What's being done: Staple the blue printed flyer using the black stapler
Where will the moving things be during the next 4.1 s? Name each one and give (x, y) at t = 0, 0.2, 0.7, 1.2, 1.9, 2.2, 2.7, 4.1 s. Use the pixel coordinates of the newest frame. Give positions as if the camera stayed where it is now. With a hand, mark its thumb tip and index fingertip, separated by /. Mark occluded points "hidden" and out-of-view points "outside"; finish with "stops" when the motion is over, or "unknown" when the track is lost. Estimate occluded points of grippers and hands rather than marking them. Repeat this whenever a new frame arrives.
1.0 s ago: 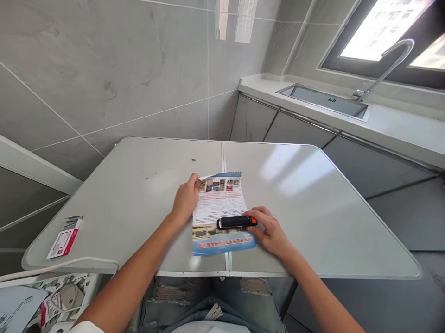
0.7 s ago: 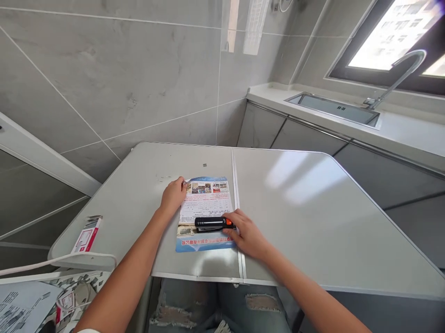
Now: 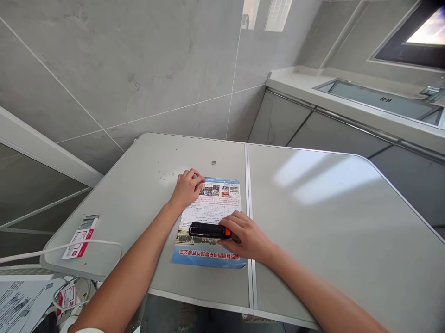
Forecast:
blue printed flyer: (211, 218) (212, 217) (212, 217) (212, 217) (212, 217) (211, 217) (209, 218) (254, 230)
black stapler with orange end: (210, 230) (210, 231) (210, 229) (209, 226) (209, 226) (209, 226) (211, 226) (250, 243)
left hand: (201, 183)/(205, 182) (202, 182)/(205, 182) (210, 186)/(214, 183) (207, 184)/(211, 180) (206, 184)/(211, 175) (205, 182)/(209, 180) (202, 179)/(205, 180) (236, 197)/(242, 198)
right hand: (220, 243)/(220, 229) (219, 243)/(219, 226) (225, 239)/(230, 235) (243, 209)/(253, 222) (281, 193)/(288, 199) (281, 193)/(288, 199) (241, 223)/(245, 226) (288, 259)/(284, 252)

